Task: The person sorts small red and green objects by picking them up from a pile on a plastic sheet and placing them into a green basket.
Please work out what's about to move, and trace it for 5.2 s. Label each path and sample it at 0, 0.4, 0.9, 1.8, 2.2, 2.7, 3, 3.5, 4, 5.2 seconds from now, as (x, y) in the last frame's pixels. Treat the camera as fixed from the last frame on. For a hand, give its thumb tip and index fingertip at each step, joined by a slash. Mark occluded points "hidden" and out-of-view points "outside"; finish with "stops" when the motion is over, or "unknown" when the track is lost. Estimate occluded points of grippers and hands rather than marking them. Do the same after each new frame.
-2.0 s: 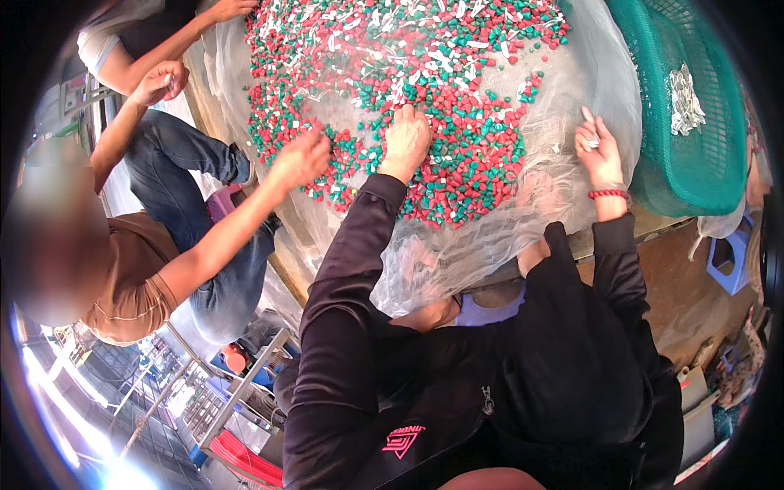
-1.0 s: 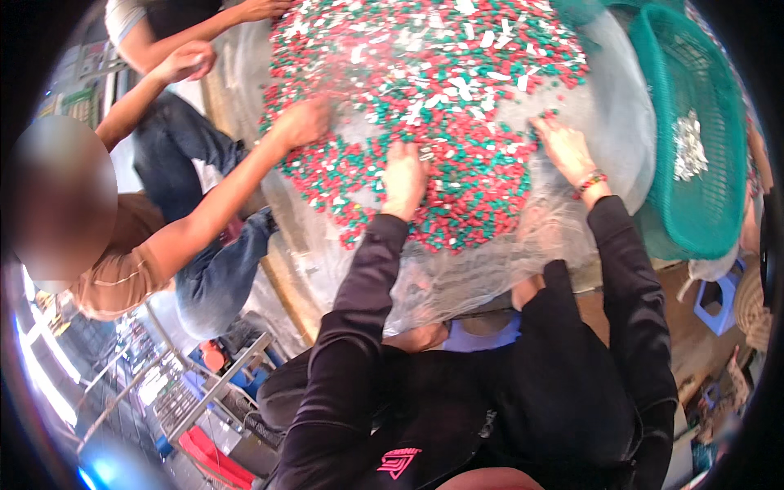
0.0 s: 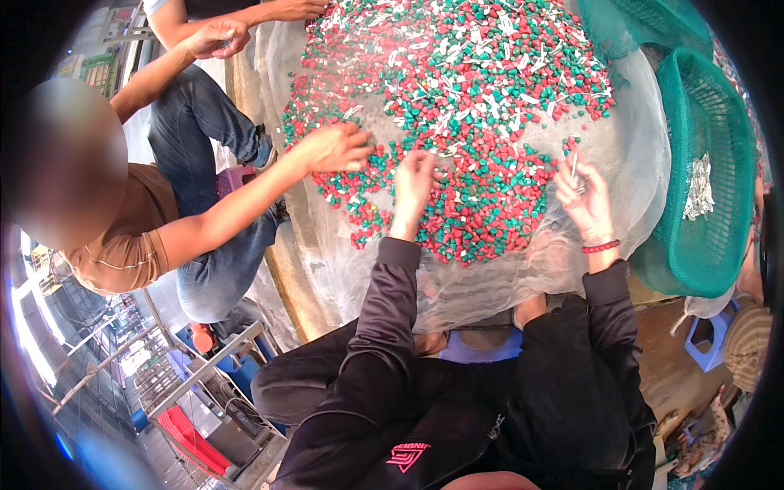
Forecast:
bunch of small white strips: (576, 179) (532, 207) (526, 213) (523, 207) (534, 216) (519, 212) (541, 198) (554, 203) (587, 190) hidden
left hand: (434, 155)/(436, 155) (467, 157)/(463, 150) (457, 161)/(452, 154) (514, 189)/(512, 179) (460, 151)/(447, 144) (454, 156)/(446, 127) (504, 139)/(489, 141) (435, 154)/(425, 155) (474, 140)/(468, 133) (483, 214)/(485, 205)
right hand: (576, 163)/(571, 163) (528, 178)/(529, 202) (521, 182)/(522, 202) (530, 182)/(518, 187) (537, 188)/(531, 199) (527, 188)/(516, 194) (552, 172)/(538, 179) (560, 172)/(560, 192) (593, 168)/(581, 164) (515, 201)/(508, 175)

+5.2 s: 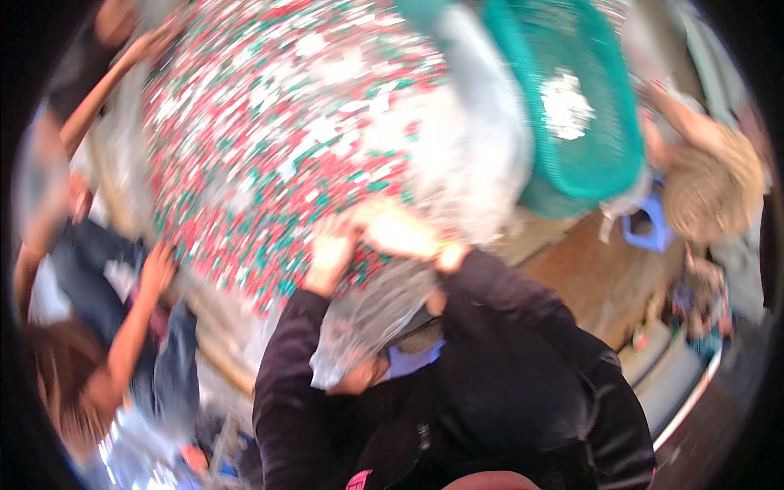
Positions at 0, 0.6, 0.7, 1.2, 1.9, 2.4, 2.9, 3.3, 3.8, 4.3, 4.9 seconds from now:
bunch of small white strips: hidden hidden hidden hidden hidden hidden hidden hidden (393, 159) (412, 163) (393, 166)
left hand: (360, 235)/(358, 226) (356, 210)/(351, 192) (363, 208)/(354, 194) (359, 210)/(353, 196) (287, 249)/(294, 257) (264, 239)/(268, 240) (317, 229)/(323, 228) (306, 253)/(302, 261) (406, 199)/(396, 201) (357, 259)/(348, 244) (290, 178)/(271, 183)
right hand: (380, 212)/(363, 191) (372, 186)/(370, 173) (387, 171)/(385, 153) (379, 198)/(376, 188) (361, 202)/(360, 198) (379, 198)/(367, 192) (373, 186)/(368, 178) (373, 188)/(366, 183) (397, 165)/(390, 153) (398, 172)/(395, 164) (388, 168)/(380, 162)

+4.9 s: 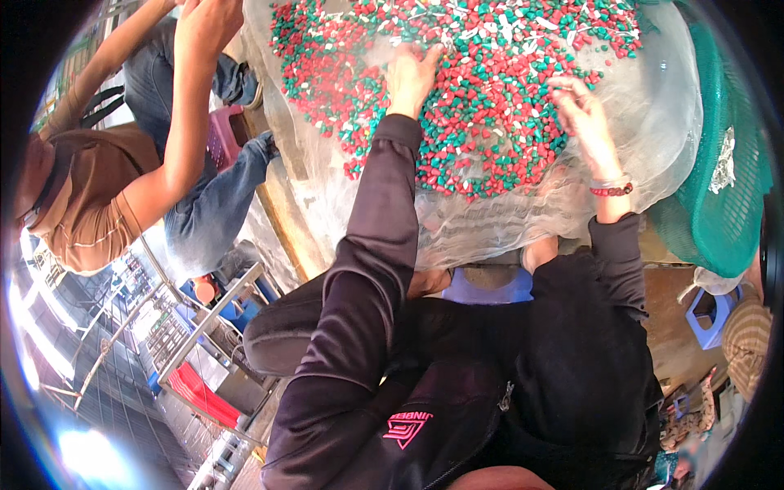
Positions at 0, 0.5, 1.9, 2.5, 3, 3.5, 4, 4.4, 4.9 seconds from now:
bunch of small white strips: (561, 94) (552, 105) (564, 129) (594, 136) (622, 145) (561, 52) (554, 81) (546, 104) (581, 127)
left hand: (441, 53)/(414, 51) (473, 87)/(459, 84) (466, 50)/(454, 43) (418, 72)/(420, 65) (478, 63)/(447, 53) (444, 61)/(434, 59) (481, 43)/(481, 44) (503, 58)/(493, 59) (586, 121)/(588, 95)
right hand: (556, 94)/(549, 83) (548, 104)/(538, 99) (558, 90)/(543, 81) (486, 91)/(488, 81) (619, 119)/(617, 142) (551, 49)/(547, 45) (525, 82)/(529, 65) (542, 82)/(547, 89) (583, 94)/(568, 89)

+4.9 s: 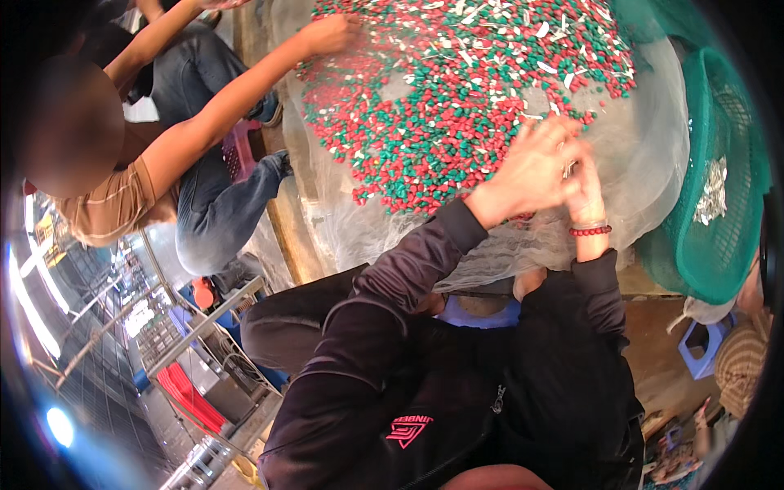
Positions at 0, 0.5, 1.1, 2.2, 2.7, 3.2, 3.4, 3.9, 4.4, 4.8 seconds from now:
bunch of small white strips: hidden hidden hidden (556, 177) (565, 172) (565, 160) (561, 149) hidden hidden hidden
left hand: (570, 163)/(573, 139) (493, 116)/(482, 101) (482, 130)/(475, 129) (530, 127)/(526, 119) (527, 126)/(519, 112) (561, 150)/(558, 138) (542, 128)/(536, 112) (463, 94)/(460, 70) (470, 150)/(469, 142) (499, 170)/(504, 160)
right hand: (573, 137)/(560, 132) (748, 221)/(755, 223) (534, 134)/(534, 129) (565, 159)/(554, 159) (573, 158)/(565, 146) (583, 146)/(564, 136) (574, 127)/(557, 123) (513, 95)/(506, 73) (519, 158)/(526, 146) (522, 158)/(537, 136)

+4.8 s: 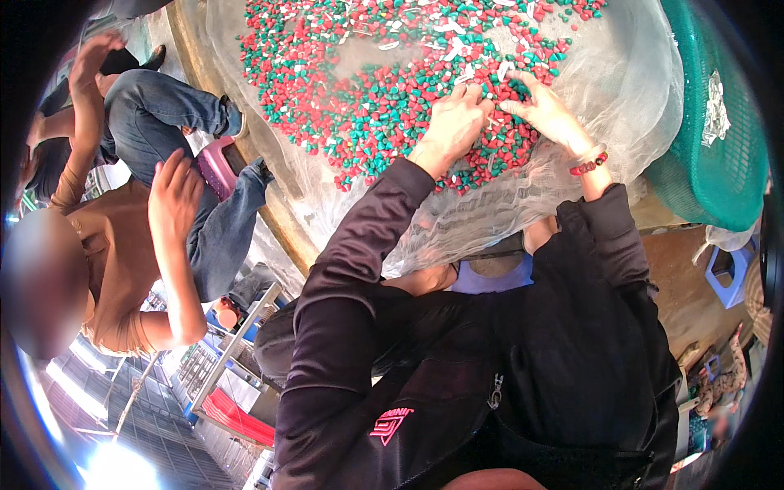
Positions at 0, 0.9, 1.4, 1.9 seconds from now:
left hand: (482, 118)/(484, 107) (463, 131)/(444, 129) (458, 123)/(440, 125) (424, 110)/(430, 109)
right hand: (503, 100)/(514, 73) (495, 91)/(497, 87) (494, 122)/(496, 126) (495, 163)/(489, 159)

